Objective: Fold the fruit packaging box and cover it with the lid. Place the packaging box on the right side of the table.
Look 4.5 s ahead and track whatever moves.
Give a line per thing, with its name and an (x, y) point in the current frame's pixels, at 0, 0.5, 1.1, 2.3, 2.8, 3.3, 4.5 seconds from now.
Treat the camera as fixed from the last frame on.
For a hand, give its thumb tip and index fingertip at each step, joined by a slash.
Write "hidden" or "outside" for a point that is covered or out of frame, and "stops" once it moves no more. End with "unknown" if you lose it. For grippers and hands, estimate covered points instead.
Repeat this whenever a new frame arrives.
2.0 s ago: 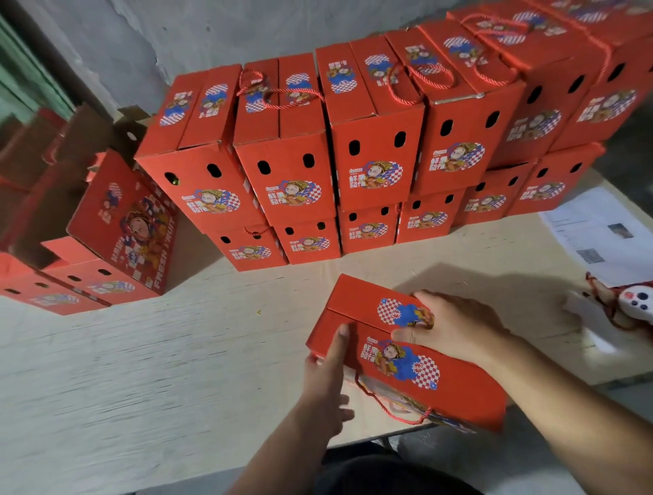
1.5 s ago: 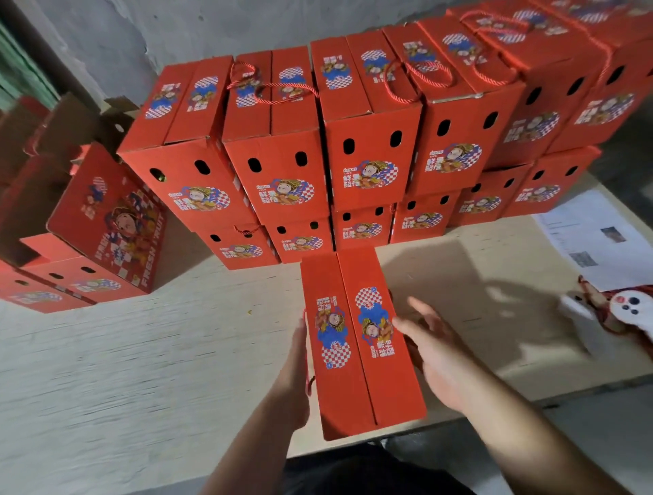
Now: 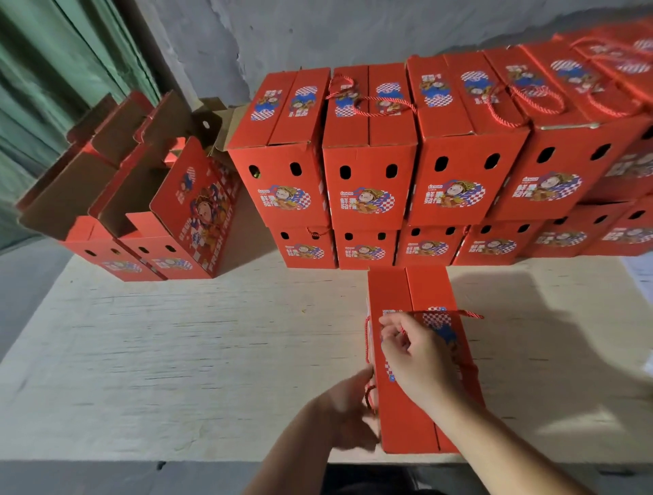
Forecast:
red fruit gift box with rope handles: (420, 357) (426, 361) (339, 341) (283, 320) (461, 263) (617, 5) (464, 26)
left hand: (385, 360)/(396, 395) (369, 296)/(368, 287) (306, 316)/(312, 320) (253, 323)/(258, 291) (427, 288)/(405, 195) outside outside
right hand: (388, 335)/(379, 320) (364, 324)/(370, 315) (315, 242)/(306, 253) (272, 324)/(280, 282) (527, 293)/(585, 194) unknown

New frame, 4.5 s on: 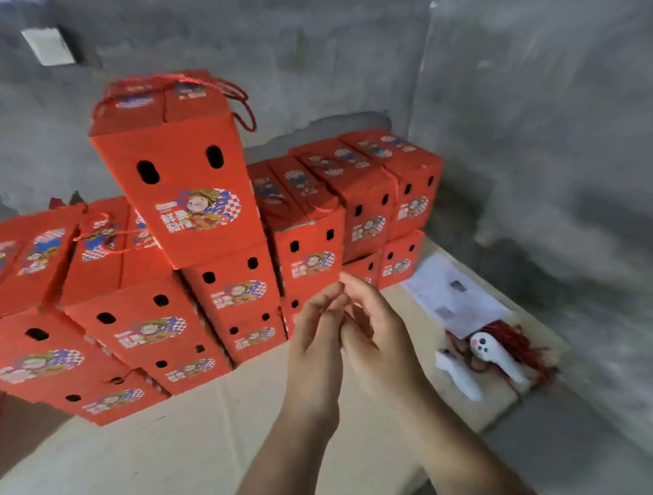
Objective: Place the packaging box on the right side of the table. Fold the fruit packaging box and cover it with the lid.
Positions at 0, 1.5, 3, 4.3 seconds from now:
red fruit gift box with yellow netted fruit: hidden hidden (284, 127) (317, 151)
left hand: (342, 303)/(350, 288) (574, 154)/(585, 147) (302, 140)/(296, 137) (324, 164)/(305, 159)
right hand: (344, 316)/(337, 274) (586, 156)/(583, 139) (302, 148)/(292, 148) (326, 161)/(309, 155)

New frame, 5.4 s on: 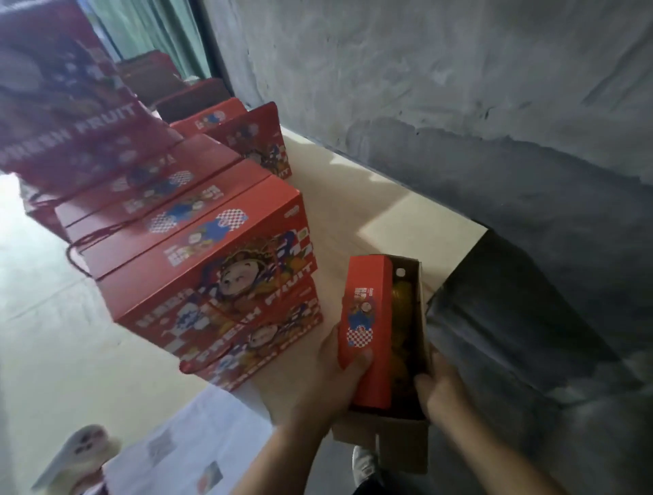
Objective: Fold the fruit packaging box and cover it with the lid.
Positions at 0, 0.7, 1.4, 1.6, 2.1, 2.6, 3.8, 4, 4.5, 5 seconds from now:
red fruit gift box with yellow netted fruit: (383, 347) outside outside outside outside outside (15, 265) (12, 268) (20, 263) (20, 267)
left hand: (372, 345)/(355, 320) outside outside outside outside outside (3, 242)/(25, 219) (26, 217)/(47, 210) (25, 201)/(49, 215) (19, 207)/(37, 232)
right hand: (416, 376)/(401, 351) outside outside outside outside outside (32, 280)/(44, 278) outside/(24, 293) (4, 294)/(34, 279) outside/(30, 295)

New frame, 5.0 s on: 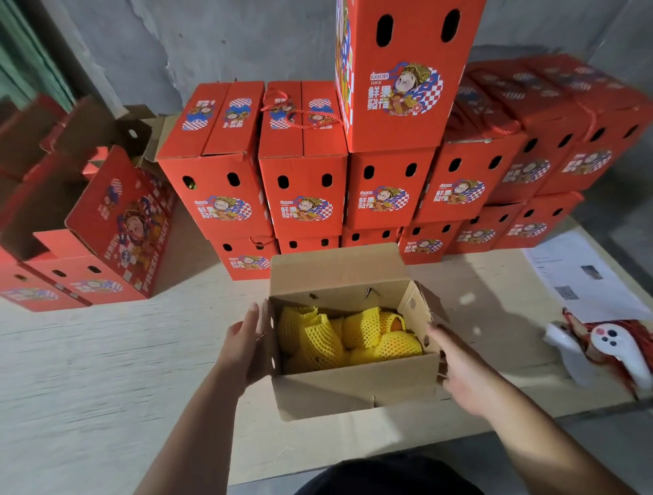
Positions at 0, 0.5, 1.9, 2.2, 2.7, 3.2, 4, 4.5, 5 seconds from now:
left hand: (254, 303)/(272, 329) (199, 325)/(241, 305) (281, 343)/(243, 319) (294, 346)/(287, 316) (286, 355)/(285, 315) (273, 357)/(288, 342) (286, 341)/(294, 321) (286, 351)/(290, 322) (270, 361)/(289, 332)
right hand: (421, 324)/(421, 323) (471, 322)/(451, 316) (423, 344)/(411, 314) (452, 388)/(442, 333) (443, 383)/(428, 336) (441, 376)/(415, 310) (411, 402)/(419, 322) (432, 370)/(396, 320) (414, 326)/(407, 295)

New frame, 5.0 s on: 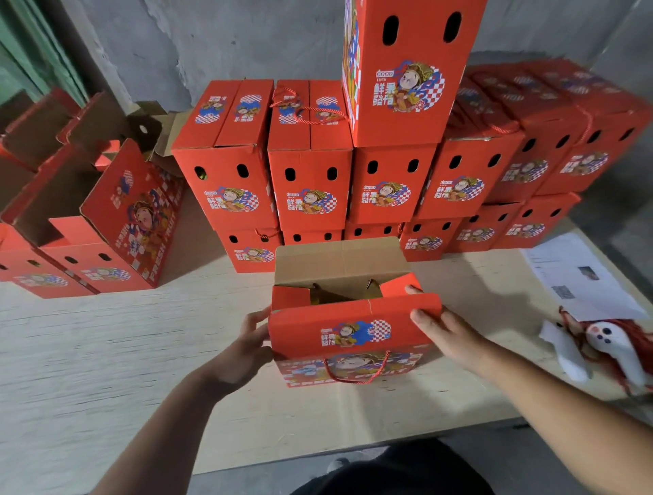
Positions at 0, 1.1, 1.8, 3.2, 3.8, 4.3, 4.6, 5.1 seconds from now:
left hand: (272, 346)/(291, 319) (329, 356)/(304, 304) (327, 306)/(305, 272) (323, 312)/(312, 302) (332, 305)/(314, 274) (319, 290)/(308, 268) (338, 336)/(319, 296) (345, 352)/(312, 324)
right hand: (412, 314)/(406, 286) (394, 273)/(391, 279) (374, 307)/(380, 265) (381, 327)/(381, 309) (372, 304)/(373, 263) (361, 319)/(372, 275) (347, 354)/(362, 301) (349, 359)/(370, 313)

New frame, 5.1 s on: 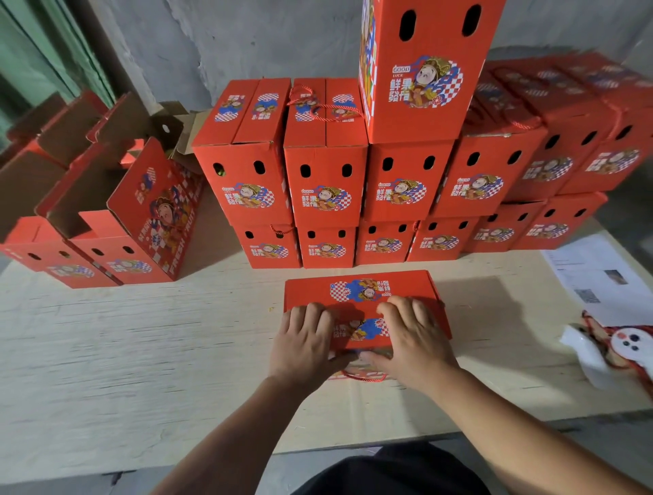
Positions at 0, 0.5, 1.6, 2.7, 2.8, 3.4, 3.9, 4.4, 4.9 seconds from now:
left hand: (357, 348)/(325, 319) (340, 319)/(332, 313) (347, 299)/(326, 280) (349, 300)/(344, 271) (349, 300)/(343, 271) (352, 309)/(341, 270) (366, 327)/(344, 283) (375, 353)/(355, 314) (386, 346)/(366, 297)
right hand: (361, 354)/(383, 310) (369, 354)/(383, 311) (368, 365)/(376, 308) (359, 364)/(370, 308) (356, 364)/(369, 310) (384, 304)/(389, 265) (377, 311)/(390, 263) (393, 299)/(419, 274) (379, 330)/(394, 300)

